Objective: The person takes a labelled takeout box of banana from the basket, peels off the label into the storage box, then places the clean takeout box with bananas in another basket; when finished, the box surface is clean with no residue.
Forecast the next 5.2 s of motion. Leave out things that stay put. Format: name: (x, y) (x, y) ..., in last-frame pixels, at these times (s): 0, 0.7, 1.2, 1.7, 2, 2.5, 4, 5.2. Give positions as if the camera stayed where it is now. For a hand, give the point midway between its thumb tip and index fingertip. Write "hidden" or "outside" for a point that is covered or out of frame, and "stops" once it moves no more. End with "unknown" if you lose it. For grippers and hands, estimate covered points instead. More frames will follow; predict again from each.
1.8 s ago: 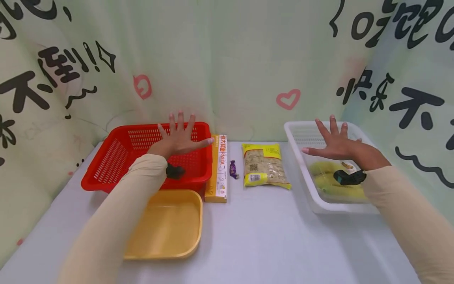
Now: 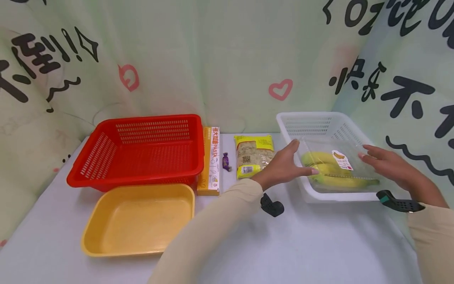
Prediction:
clear plastic box of bananas: (336, 167) (338, 167) (341, 165) (345, 156) (341, 154) (342, 148) (254, 164) (245, 206)
white banana sticker label: (342, 160) (342, 160) (344, 159) (348, 149) (344, 147) (344, 142) (255, 159) (247, 202)
left hand: (316, 155) (322, 161) (321, 164) (319, 154) (313, 151) (311, 146) (221, 170) (216, 212)

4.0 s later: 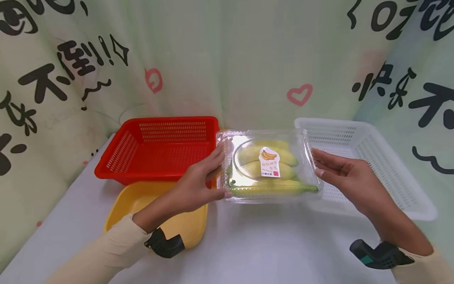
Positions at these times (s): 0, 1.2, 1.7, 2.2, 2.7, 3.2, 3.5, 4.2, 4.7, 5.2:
clear plastic box of bananas: (267, 166) (257, 210) (258, 217) (258, 215) stops
white banana sticker label: (270, 163) (259, 205) (259, 210) (260, 209) (260, 209) (261, 209) (262, 209) (262, 210) stops
left hand: (235, 171) (229, 212) (231, 220) (238, 215) (239, 216) unknown
right hand: (317, 160) (303, 200) (301, 207) (287, 199) (260, 198) (259, 199) (257, 197) (262, 196) (264, 196) (267, 198)

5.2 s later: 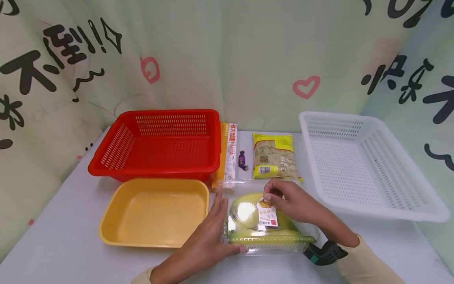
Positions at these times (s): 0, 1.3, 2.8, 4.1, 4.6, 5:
right hand: (270, 197) (271, 201) (277, 198) (280, 198) stops

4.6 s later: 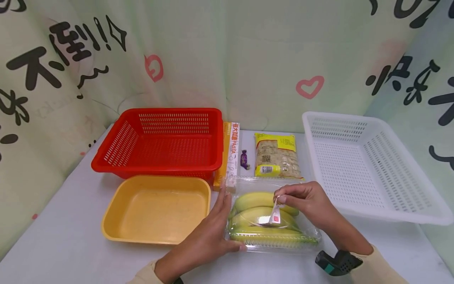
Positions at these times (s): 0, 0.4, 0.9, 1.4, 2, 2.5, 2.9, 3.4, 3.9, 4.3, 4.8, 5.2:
white banana sticker label: (275, 212) (276, 212) (277, 212) (276, 205) (274, 198) (258, 199) (244, 203) (226, 203) (205, 197) (189, 191) (178, 184) (175, 190)
left hand: (244, 216) (244, 217) (244, 217) (245, 218) (244, 215) (244, 215) (236, 212) (218, 209) (185, 212) (154, 212) (131, 208) (134, 209)

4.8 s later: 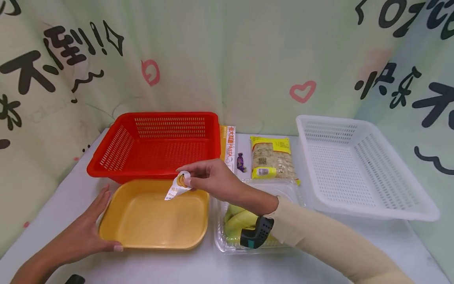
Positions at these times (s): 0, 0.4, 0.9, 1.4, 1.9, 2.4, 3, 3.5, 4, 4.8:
white banana sticker label: (178, 186) (175, 193) (161, 206) (157, 208) (158, 216) (161, 220) stops
left hand: (129, 213) (131, 213) (133, 214) (134, 215) (133, 215) (133, 215) (133, 215) (134, 214) (153, 207) (203, 202)
right hand: (189, 175) (184, 179) (173, 196) (168, 199) (167, 209) (169, 212) (172, 204) (175, 198) (187, 197) (228, 191)

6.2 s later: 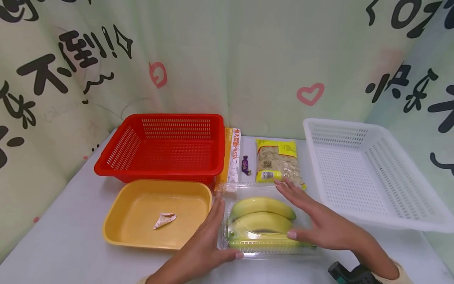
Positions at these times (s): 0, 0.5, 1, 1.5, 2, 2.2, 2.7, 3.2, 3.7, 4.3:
clear plastic box of bananas: (265, 222) (265, 222) (266, 221) (266, 220) (267, 220) (267, 219) (262, 208) (242, 190) (214, 168) (186, 150)
left hand: (239, 221) (238, 222) (237, 223) (237, 224) (236, 222) (235, 221) (227, 208) (206, 189) (179, 170) (157, 154)
right hand: (286, 205) (304, 211) (309, 218) (307, 216) (311, 217) (312, 216) (309, 209) (289, 190) (257, 167) (228, 148)

